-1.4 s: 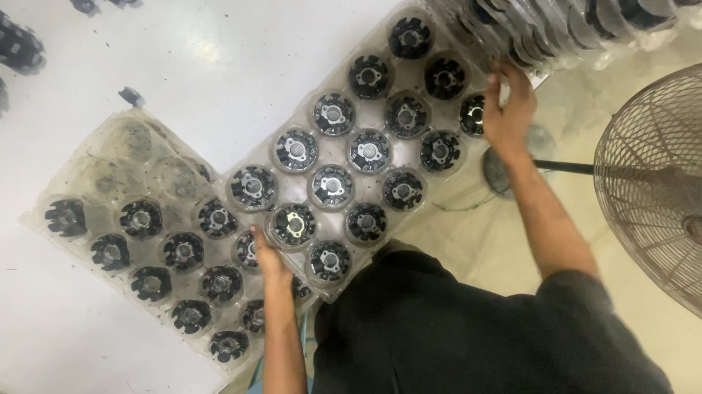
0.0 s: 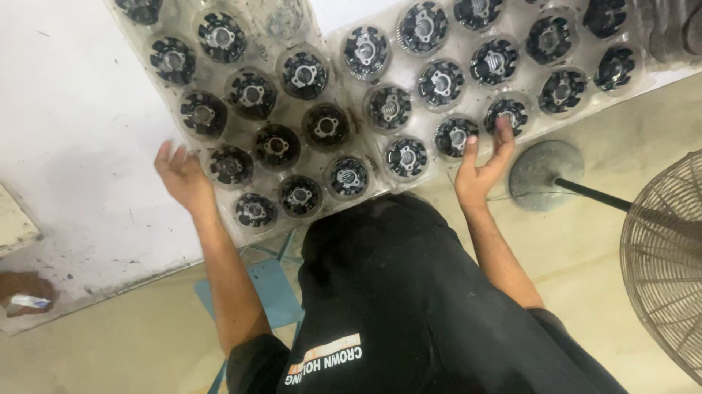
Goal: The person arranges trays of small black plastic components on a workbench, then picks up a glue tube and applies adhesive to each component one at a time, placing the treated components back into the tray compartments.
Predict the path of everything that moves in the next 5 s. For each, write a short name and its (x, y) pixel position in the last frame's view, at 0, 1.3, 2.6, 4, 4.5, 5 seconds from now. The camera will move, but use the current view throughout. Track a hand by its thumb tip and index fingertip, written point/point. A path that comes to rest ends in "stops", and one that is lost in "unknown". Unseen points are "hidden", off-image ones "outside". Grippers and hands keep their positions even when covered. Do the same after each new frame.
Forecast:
partly filled clear tray of round black parts: (252, 96) (249, 98) (242, 99) (239, 92) (293, 63) (451, 54)
left hand: (188, 146)/(159, 130) (177, 137)/(201, 138) (172, 211)/(168, 204) (290, 212)/(264, 216) (248, 200)/(222, 199) (357, 181)/(349, 165)
right hand: (471, 133)/(498, 116) (362, 188)/(358, 183) (334, 205)/(353, 200) outside outside outside

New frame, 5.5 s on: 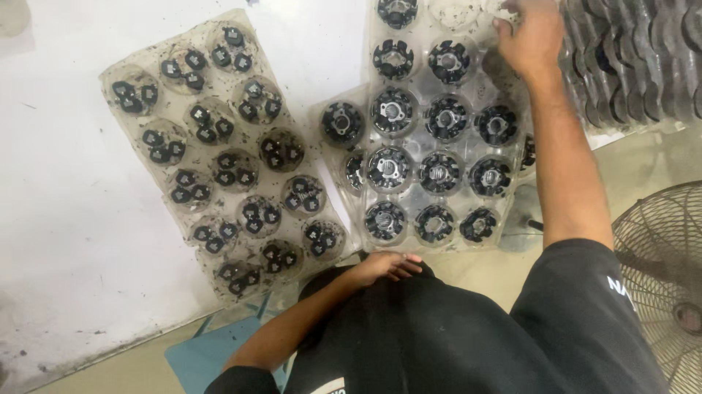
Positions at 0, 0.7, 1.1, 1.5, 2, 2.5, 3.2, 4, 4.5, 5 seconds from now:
partly filled clear tray of round black parts: (422, 125) (440, 119) (440, 119) (437, 130) (429, 147) (430, 147) (435, 136) (459, 126) stops
left hand: (408, 256)/(422, 259) (348, 41)/(344, 33) (378, 7)/(378, 16) (326, 107)/(331, 98) (337, 222)/(346, 219) (293, 216)/(279, 200) (327, 210)/(326, 209) (348, 199)/(347, 208) (350, 205)/(339, 198) (272, 249)/(267, 231)

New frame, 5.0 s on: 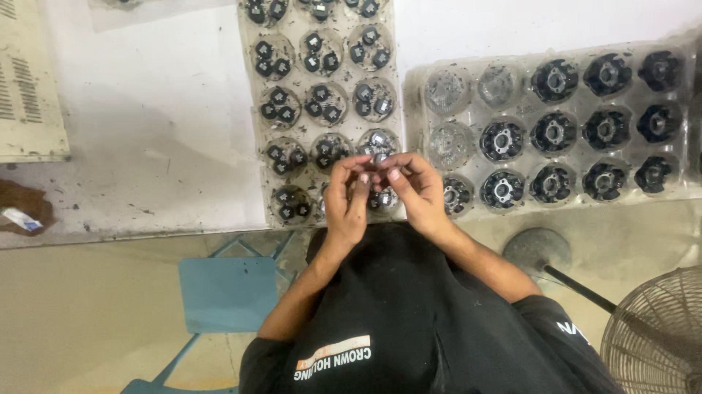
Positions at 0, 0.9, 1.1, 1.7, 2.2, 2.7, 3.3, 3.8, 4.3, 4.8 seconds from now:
clear tray of small black components: (154, 5) (154, 5) (154, 5) (154, 5) (154, 5) (154, 5) (154, 5) (154, 5) (177, 52) (172, 98)
left hand: (366, 176)/(365, 159) (322, 213)/(324, 184) (289, 191)/(296, 168) (269, 181)/(266, 162) (185, 188)/(170, 178) outside outside (150, 157)/(127, 153) (179, 127)/(171, 133) (188, 196)/(173, 201)
right hand: (390, 172)/(383, 165) (309, 231)/(289, 213) (299, 223)/(296, 214) (267, 234)/(262, 213) (267, 235)/(263, 210) (265, 234)/(262, 209) (266, 234)/(260, 207) (267, 237)/(263, 211) (276, 232)/(273, 205) (265, 225)/(258, 201)

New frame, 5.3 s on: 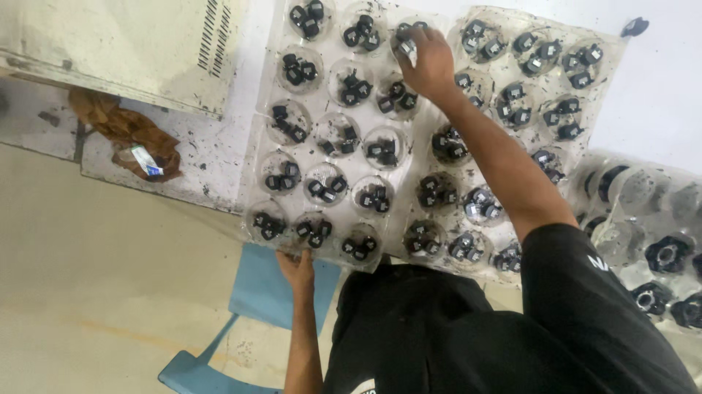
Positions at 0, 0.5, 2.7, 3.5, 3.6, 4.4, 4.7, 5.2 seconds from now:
clear tray of small black components: (338, 137) (343, 125) (562, 197) (538, 189) (532, 186) (462, 154) (465, 156) (418, 154)
left hand: (308, 241)/(286, 231) (300, 249)/(280, 240) (467, 266)/(450, 257) (405, 246)/(398, 238) (399, 246)/(393, 238) (352, 200)/(342, 181) (355, 206)/(345, 190) (314, 209)/(312, 201)
right hand: (389, 42)/(392, 16) outside (595, 102)/(644, 59) (564, 115)/(606, 107) (556, 113)/(598, 108) (551, 135)/(534, 141) (540, 154)/(535, 140) (486, 150)/(493, 131)

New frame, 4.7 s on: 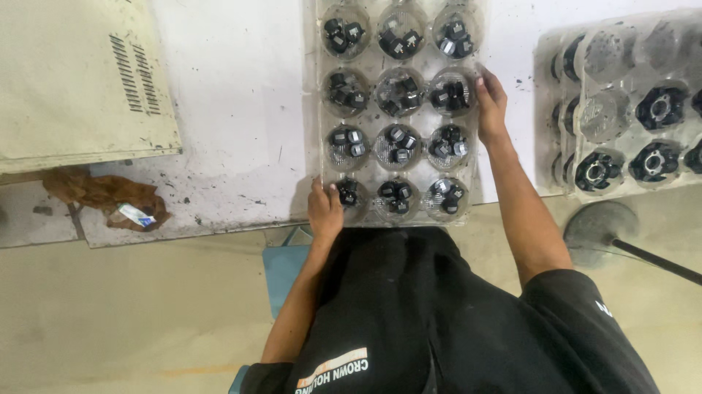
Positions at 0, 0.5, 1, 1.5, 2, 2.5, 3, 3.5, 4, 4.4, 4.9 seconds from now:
clear tray of small black components: (399, 93) (359, 108) (276, 116) (255, 135) (258, 168) stops
white glue tube: (137, 216) (137, 216) (137, 216) (137, 216) (145, 203) (203, 229) (248, 223) (196, 222) (181, 219) (186, 233) (189, 241)
stained orange rag: (107, 195) (107, 195) (107, 195) (107, 195) (107, 195) (107, 195) (129, 196) (120, 202) (124, 226) (128, 233) (140, 252)
left hand: (333, 183)/(318, 172) (298, 200)/(294, 194) (232, 213)/(230, 206) (201, 228)/(197, 201) (145, 201)/(134, 208) (202, 235)/(191, 231) (132, 183)/(141, 170) (125, 206)/(123, 202) (160, 233)/(151, 229) (173, 235)/(158, 232) (164, 259)/(161, 250)
right hand: (477, 60)/(472, 48) (426, 79)/(429, 57) (335, 101)/(348, 74) (332, 99)/(345, 84) (276, 211)/(282, 189) (231, 260)/(225, 237) (252, 227)/(248, 214) (201, 226)/(205, 219) (184, 220)/(190, 217) (188, 234)/(193, 229) (192, 241)/(196, 235)

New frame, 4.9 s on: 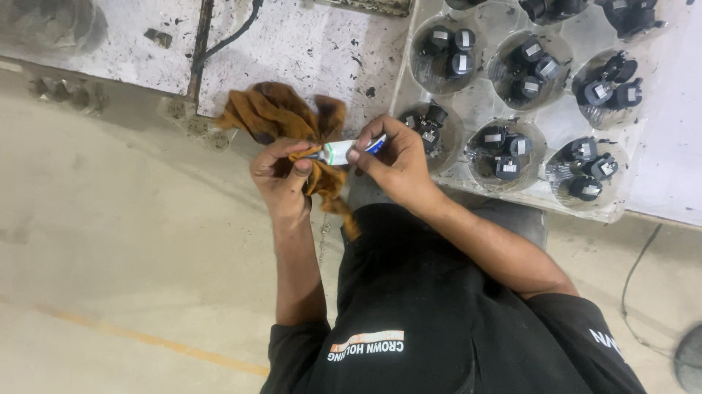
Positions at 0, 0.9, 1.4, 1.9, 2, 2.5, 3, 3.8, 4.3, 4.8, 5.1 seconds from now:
white glue tube: (349, 151) (368, 158) (377, 168) (377, 174) (381, 173) (357, 185) (317, 173) (325, 180) (377, 191) (410, 203) (417, 202)
stained orange rag: (291, 131) (322, 157) (343, 178) (346, 180) (347, 182) (333, 194) (279, 180) (280, 188) (343, 200) (388, 215) (389, 214)
left hand: (309, 160)/(302, 149) (324, 147)/(314, 141) (344, 141)/(337, 138) (345, 138)/(340, 138) (347, 141)/(342, 141) (317, 154)/(311, 151) (262, 115)/(264, 108) (270, 125)/(271, 122) (341, 154)/(325, 159) (391, 174)/(379, 173) (398, 168)/(387, 168)
right hand: (352, 154)/(363, 146) (395, 167)/(390, 159) (390, 184)/(386, 184) (386, 192)/(385, 188) (383, 194)/(379, 188) (378, 193)/(372, 191) (353, 203)/(349, 190) (367, 209)/(362, 175) (532, 212)/(578, 178) (419, 217)/(418, 220) (424, 213)/(426, 222)

